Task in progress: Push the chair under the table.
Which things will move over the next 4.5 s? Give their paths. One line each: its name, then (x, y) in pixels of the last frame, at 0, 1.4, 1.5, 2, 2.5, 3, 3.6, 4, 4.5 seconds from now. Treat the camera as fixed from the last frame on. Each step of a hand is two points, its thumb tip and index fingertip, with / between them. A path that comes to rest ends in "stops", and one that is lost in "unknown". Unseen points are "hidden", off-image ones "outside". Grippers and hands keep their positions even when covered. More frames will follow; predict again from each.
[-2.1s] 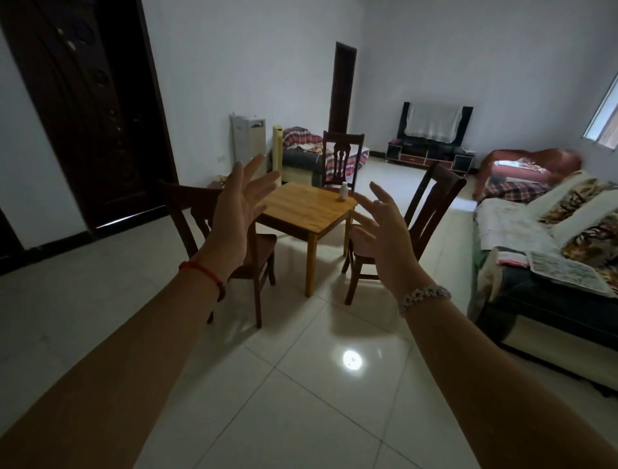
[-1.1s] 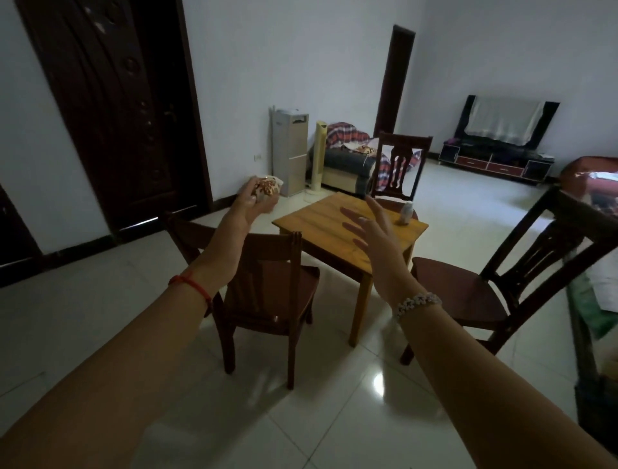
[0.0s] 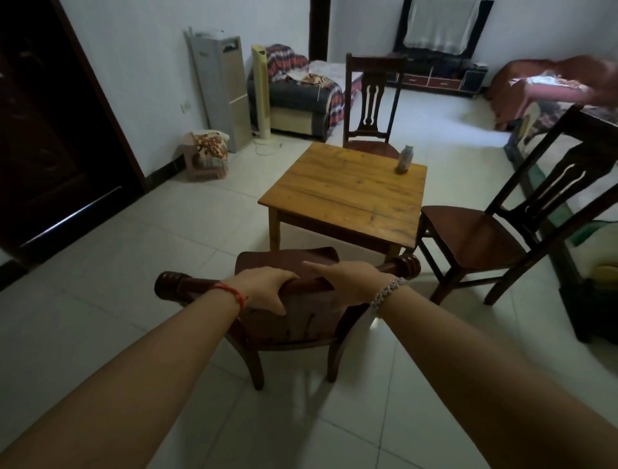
dark red wooden chair: (295, 311) (296, 313) (297, 313) (306, 307) (300, 300) (286, 302) (275, 283) stops
left hand: (289, 310)/(301, 277) (300, 297)/(301, 276) (299, 297)/(301, 276) (309, 287)/(317, 262) (290, 279)/(293, 256) (271, 279)/(277, 259) (256, 251)/(266, 237) (257, 249)/(265, 235) (263, 256)/(273, 237)
right hand: (332, 304)/(300, 258) (330, 294)/(322, 284) (329, 295)/(322, 285) (338, 289)/(330, 278) (319, 281)/(314, 269) (301, 286)/(299, 272) (277, 261)/(281, 248) (278, 259)/(282, 243) (273, 263)/(285, 251)

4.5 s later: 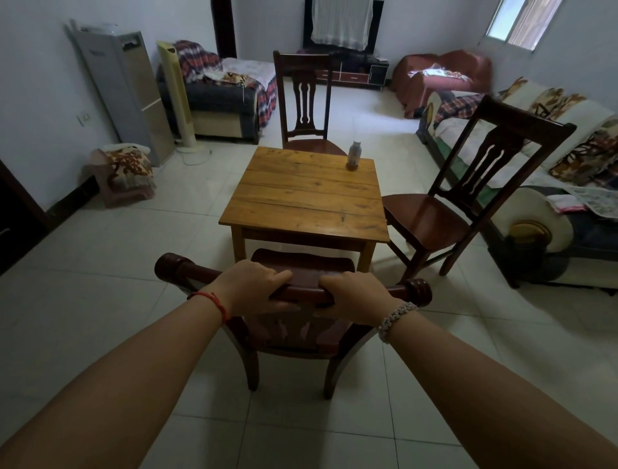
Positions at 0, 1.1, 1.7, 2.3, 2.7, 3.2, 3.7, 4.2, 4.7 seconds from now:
dark red wooden chair: (297, 319) (344, 305) stops
left hand: (301, 300)/(299, 273) (434, 132)/(437, 128) (545, 104)/(547, 99) (595, 75)/(585, 74) (607, 75)/(591, 73) (579, 79)/(565, 76) (561, 74)/(546, 70) (551, 100)/(532, 98) (543, 126)/(531, 126)
right hand: (312, 304)/(316, 286) (549, 176)/(537, 151) outside outside outside (609, 86)/(604, 74) (566, 74)/(562, 63) (536, 88)/(530, 78) (537, 119)/(517, 118)

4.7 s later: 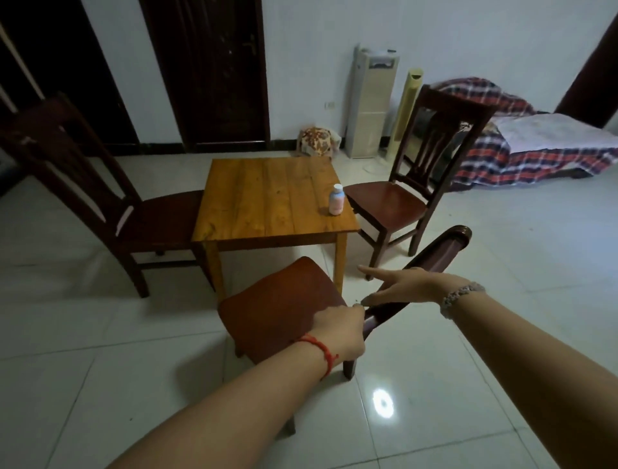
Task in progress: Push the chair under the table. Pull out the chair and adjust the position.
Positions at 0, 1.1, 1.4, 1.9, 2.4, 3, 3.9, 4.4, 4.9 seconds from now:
dark red wooden chair: (314, 324) (290, 341) (285, 349) (266, 330) (263, 330) (281, 322) (278, 314) stops
left hand: (358, 330)/(356, 307) (261, 347)/(290, 320) (240, 364)/(276, 321) (175, 318)/(212, 294) (192, 322)/(204, 292) (247, 296)/(245, 280) (241, 280)/(240, 257) (235, 273)/(227, 262) (327, 162)/(329, 177)
right hand: (359, 298)/(355, 266) (327, 326)/(325, 313) (308, 338)/(308, 324) (249, 315)/(251, 299) (261, 316)/(263, 294) (307, 288)/(303, 271) (299, 276)/(297, 258) (280, 283)/(288, 275) (344, 189)/(336, 196)

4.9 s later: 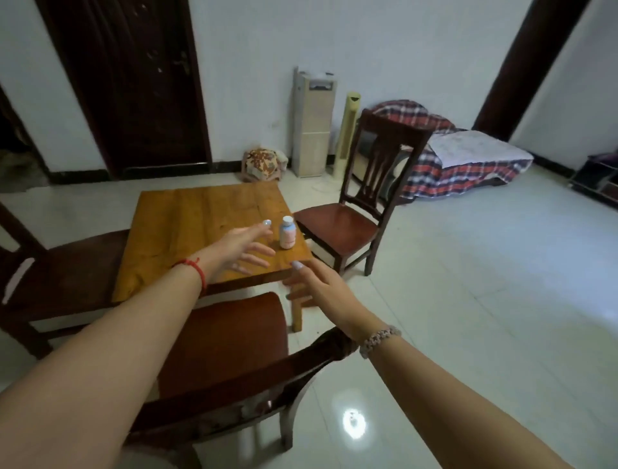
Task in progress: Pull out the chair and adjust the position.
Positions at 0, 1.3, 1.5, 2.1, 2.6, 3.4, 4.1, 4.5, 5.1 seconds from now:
dark red wooden chair: (357, 211) (357, 211) (357, 211) (357, 211) (358, 212) (336, 223) (340, 225) (343, 227) (343, 234)
left hand: (270, 219)/(275, 232) (456, 117)/(450, 111) (451, 107)/(447, 103) (438, 103)/(425, 99) (431, 110)/(419, 109) (404, 130)/(399, 135) (399, 129)/(396, 129) (401, 129)/(398, 131) (409, 135)/(404, 137)
right hand: (294, 259)/(285, 264) (504, 133)/(504, 123) (496, 117)/(496, 107) (463, 98)/(461, 86) (439, 95)/(433, 86) (395, 122)/(384, 119) (391, 129)/(387, 132) (392, 130)/(387, 132) (400, 136)/(394, 138)

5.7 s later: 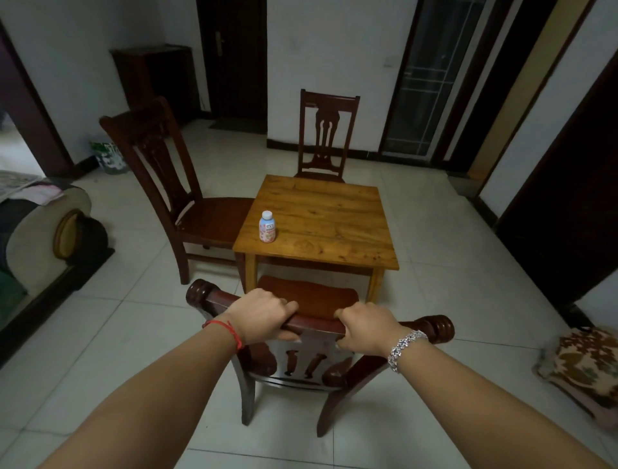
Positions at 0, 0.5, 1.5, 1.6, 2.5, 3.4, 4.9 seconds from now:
dark red wooden chair: (304, 353) (304, 357) (308, 360) (307, 362) (306, 369) (311, 353) (313, 324)
left hand: (300, 330)/(292, 301) (300, 337)/(288, 309) (284, 336)/(287, 305) (284, 338)/(280, 314) (284, 340)/(281, 308) (294, 323)/(294, 296) (310, 271)/(303, 258)
right hand: (334, 336)/(334, 318) (355, 343)/(341, 311) (366, 353)/(353, 314) (366, 354)/(359, 322) (362, 354)/(356, 321) (371, 338)/(363, 306) (357, 274)/(346, 268)

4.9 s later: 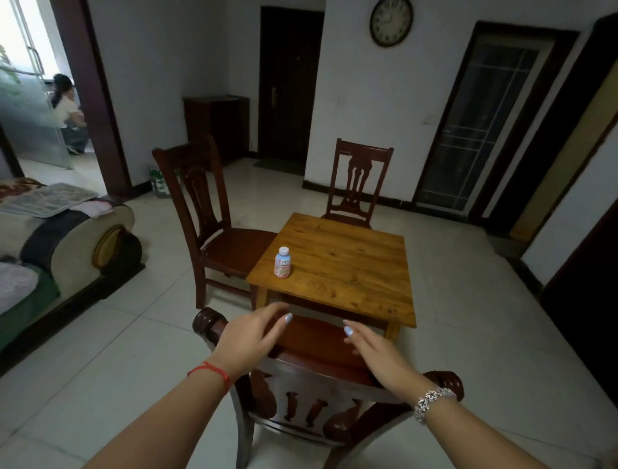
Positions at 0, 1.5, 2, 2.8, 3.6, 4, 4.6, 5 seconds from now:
left hand: (293, 313)/(293, 299) (167, 120)/(183, 114) (157, 105)/(171, 101) (146, 99)/(159, 100) (208, 128)/(219, 128) (210, 169)/(222, 174) (192, 164)/(212, 175) (182, 152)/(191, 155)
right hand: (345, 325)/(338, 316) (228, 143)/(241, 134) (209, 131)/(223, 124) (178, 117)/(189, 113) (205, 125)/(216, 120) (189, 142)/(203, 136) (170, 149)/(191, 149) (173, 154)/(183, 156)

